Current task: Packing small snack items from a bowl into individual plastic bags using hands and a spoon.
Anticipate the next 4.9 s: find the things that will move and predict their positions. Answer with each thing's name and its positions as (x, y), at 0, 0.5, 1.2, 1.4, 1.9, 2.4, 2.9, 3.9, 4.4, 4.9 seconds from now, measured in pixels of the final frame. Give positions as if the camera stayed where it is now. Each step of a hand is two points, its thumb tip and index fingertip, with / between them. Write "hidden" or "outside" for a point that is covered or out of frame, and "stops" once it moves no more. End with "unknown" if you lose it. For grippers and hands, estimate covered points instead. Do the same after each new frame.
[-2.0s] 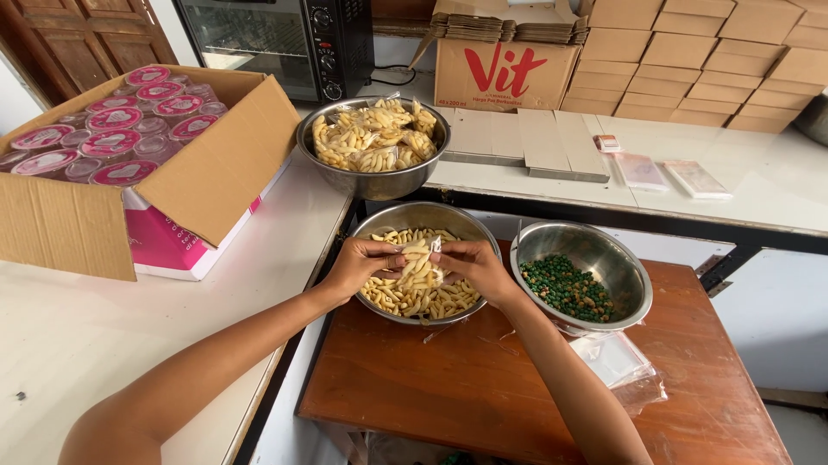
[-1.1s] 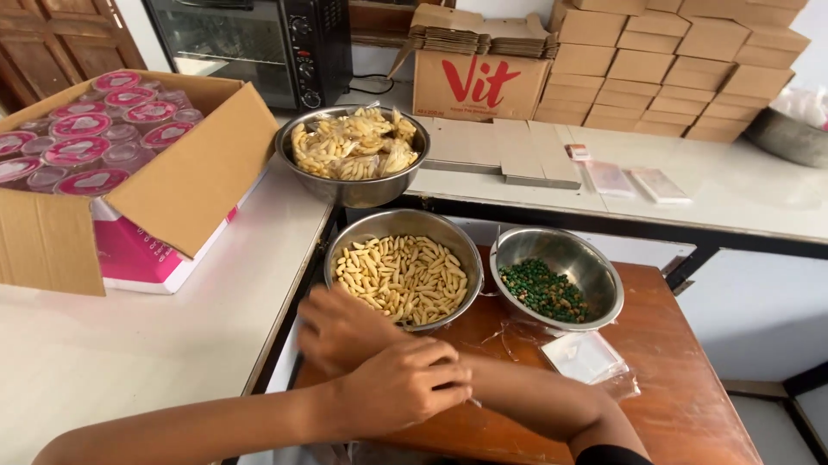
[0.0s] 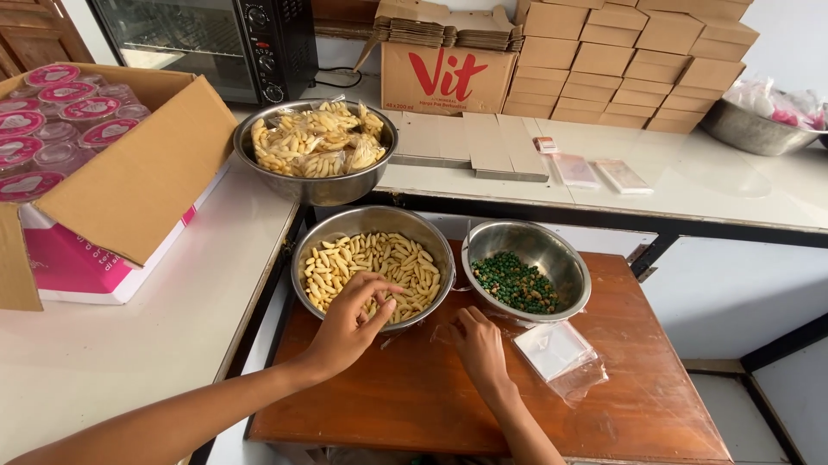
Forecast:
clear plastic snack bag: hidden hidden hidden hidden (555, 353) (561, 364) (577, 361) (363, 268) (327, 240) (337, 249)
left hand: (394, 304)/(405, 294) (375, 272)/(383, 269) (370, 279)/(379, 272) (367, 277)/(374, 270) (373, 284)/(381, 276) (372, 284)/(379, 277) (368, 284)/(375, 280) (369, 264)/(369, 249) (331, 234)/(339, 239) (343, 247)/(338, 243)
right hand: (449, 323)/(456, 332) (491, 328)/(483, 317) (596, 389)/(580, 380) (577, 378)/(574, 375) (582, 372)/(575, 376) (585, 366)/(581, 359) (610, 351)/(601, 351) (367, 259)/(361, 234) (375, 315)/(374, 314) (435, 241)/(429, 238)

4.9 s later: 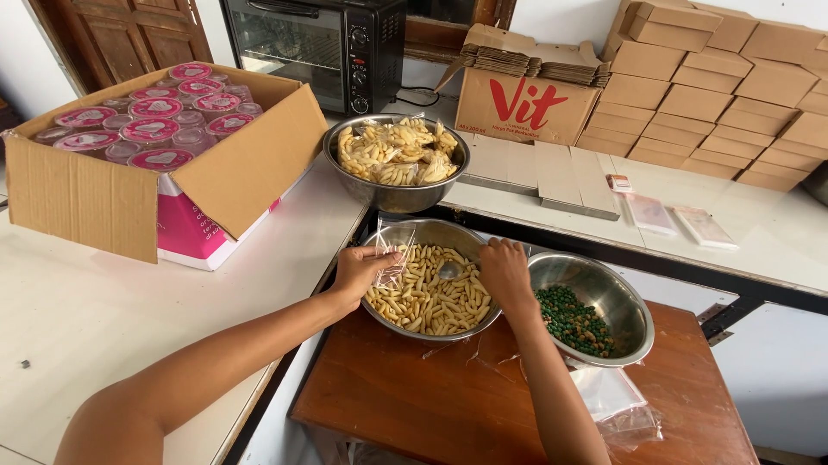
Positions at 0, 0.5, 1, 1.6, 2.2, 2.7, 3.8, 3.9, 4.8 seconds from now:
clear plastic snack bag: (391, 258) (385, 267) (398, 264) (399, 270) (406, 283) (407, 296) (387, 256) (391, 258) (404, 262)
metal spoon: (463, 267) (441, 284) (446, 295) (456, 293) (479, 277) (462, 269) (474, 244) (476, 251) (457, 285)
left hand: (397, 257)/(393, 252) (393, 251)/(398, 251) (415, 278)/(410, 268) (409, 282)/(400, 273) (417, 298)/(411, 286) (423, 300)/(421, 288) (410, 260)/(399, 255) (407, 264)/(397, 257) (409, 274)/(402, 261)
right hand: (486, 267)/(481, 263) (465, 273)/(457, 275) (468, 289)/(456, 296) (467, 289)/(457, 291) (504, 268)/(490, 270) (485, 262)/(473, 263) (499, 217)/(491, 216) (487, 229)/(478, 233) (467, 262)/(459, 263)

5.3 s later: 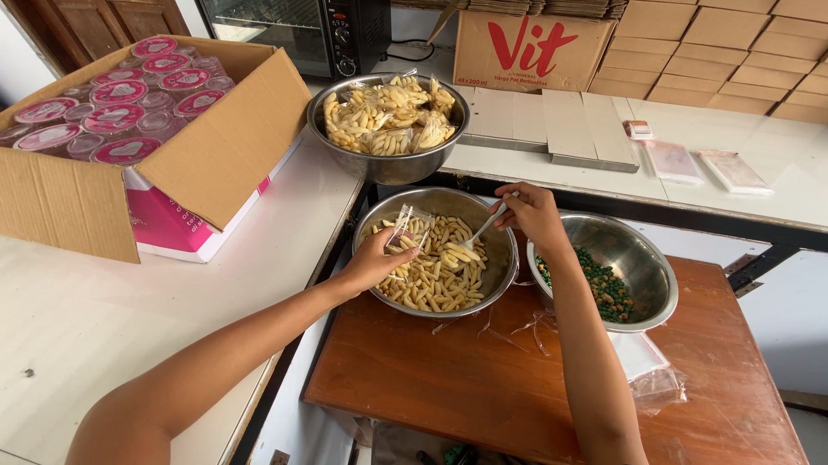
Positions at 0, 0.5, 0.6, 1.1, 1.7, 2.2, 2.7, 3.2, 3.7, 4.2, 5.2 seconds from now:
clear plastic snack bag: (406, 236) (406, 234) (406, 233) (402, 233) (395, 221) (384, 216) (400, 238) (412, 248) (408, 237) (410, 234) (409, 246)
metal spoon: (481, 230) (442, 254) (445, 254) (470, 233) (463, 175) (447, 252) (464, 243) (479, 205) (463, 195) (465, 193) (497, 181)
left hand: (418, 250)/(413, 237) (416, 249)/(412, 233) (416, 249)/(412, 232) (413, 250)/(405, 234) (414, 243)/(405, 221) (412, 235)/(398, 214) (415, 249)/(404, 239) (427, 268)/(422, 252) (427, 258)/(419, 232) (422, 259)/(417, 235) (418, 260)/(404, 269)
right hand: (504, 198)/(492, 194) (458, 226)/(448, 229) (456, 229)/(445, 234) (498, 203)/(488, 203) (517, 170)/(502, 164) (450, 233)/(443, 235) (481, 213)/(472, 213) (516, 178)/(504, 174) (492, 180)/(476, 177) (493, 186)/(475, 187) (564, 164)/(547, 163)

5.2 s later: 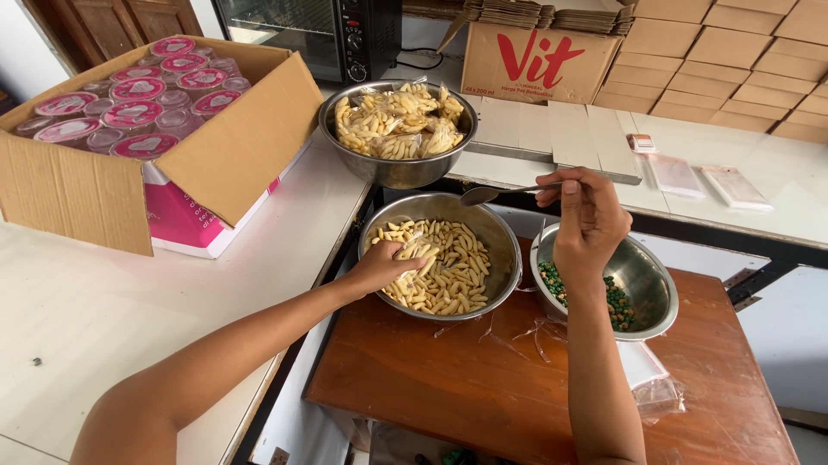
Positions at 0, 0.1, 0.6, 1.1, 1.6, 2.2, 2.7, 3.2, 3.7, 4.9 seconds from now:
clear plastic snack bag: (415, 252) (416, 256) (417, 262) (414, 250) (412, 251) (405, 248) (399, 229) (402, 234) (419, 258) (439, 259)
metal spoon: (507, 191) (511, 190) (517, 189) (521, 190) (522, 190) (500, 213) (472, 266) (447, 312) (452, 317) (452, 317)
left hand: (424, 266)/(410, 275) (418, 270)/(407, 276) (420, 274)/(407, 281) (431, 258)/(422, 255) (427, 262)/(420, 258) (422, 252)/(419, 250) (415, 226)/(414, 220) (422, 230)/(420, 224) (431, 251)/(430, 235) (433, 250)/(432, 230)
right hand: (574, 177)/(558, 175) (581, 177)/(565, 174) (587, 177)/(571, 173) (589, 177)/(573, 173) (592, 177)/(575, 172) (546, 190)/(534, 186) (432, 306)/(422, 311) (440, 330)/(446, 311) (438, 247)/(437, 242) (457, 242)/(453, 240)

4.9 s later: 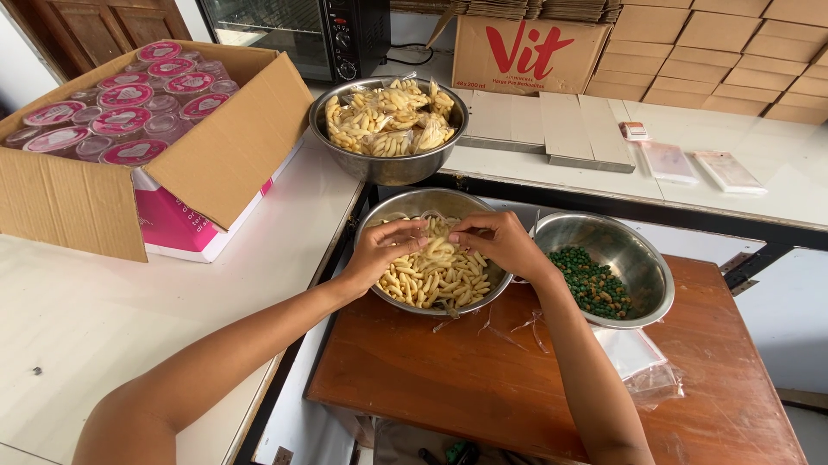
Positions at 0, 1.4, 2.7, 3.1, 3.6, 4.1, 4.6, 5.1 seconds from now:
clear plastic snack bag: (435, 252) (424, 263) (433, 270) (411, 245) (428, 246) (428, 247) (426, 247) (435, 259)
thin clear plastic strip: hidden hidden hidden (707, 311) (547, 327) (541, 332) (549, 328) hidden
left hand: (429, 244)/(427, 224) (425, 242)/(432, 238) (430, 253)/(436, 252) (405, 223)/(408, 222) (424, 231)/(428, 230) (422, 235)/(426, 234) (420, 234)/(422, 234) (422, 230)/(429, 226)
right hand: (452, 235)/(449, 233) (430, 237)/(427, 238) (443, 234)/(444, 244) (743, 334)/(727, 348) (553, 357)/(544, 338) (538, 357)/(538, 344) (564, 355)/(561, 340) (449, 251)/(450, 239)

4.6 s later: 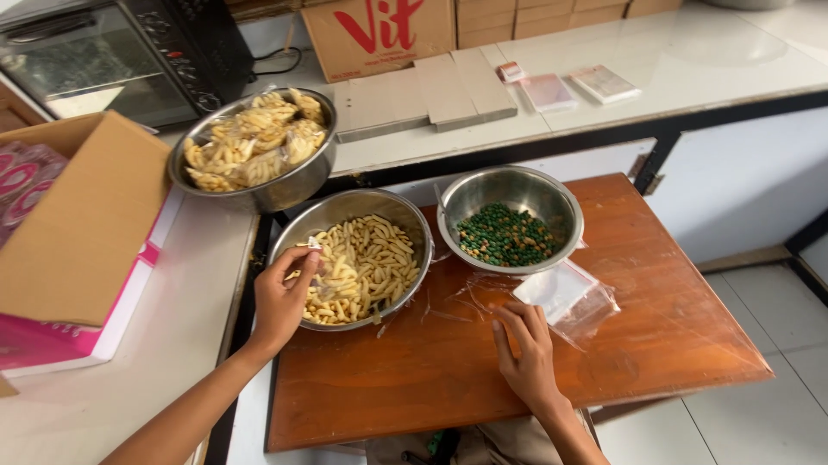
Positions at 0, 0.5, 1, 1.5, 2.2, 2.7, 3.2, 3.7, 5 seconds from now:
clear plastic snack bag: (330, 269) (338, 279) (348, 274) (349, 268) (345, 274) (341, 271) (353, 269) (359, 273) (360, 273)
left hand: (317, 259)/(323, 257) (313, 256)/(321, 249) (331, 258)/(332, 251) (330, 259)/(331, 248) (328, 260)/(328, 244) (321, 253)/(321, 245) (328, 260)/(327, 249) (330, 263)/(332, 253) (335, 265)/(335, 251)
right hand: (494, 323)/(488, 309) (349, 267)/(348, 254) (361, 246)/(361, 246) (364, 245)/(362, 245) (352, 249)/(351, 248) (355, 242)/(352, 242) (367, 240)/(363, 238) (370, 243)/(368, 239) (374, 240)/(369, 233)

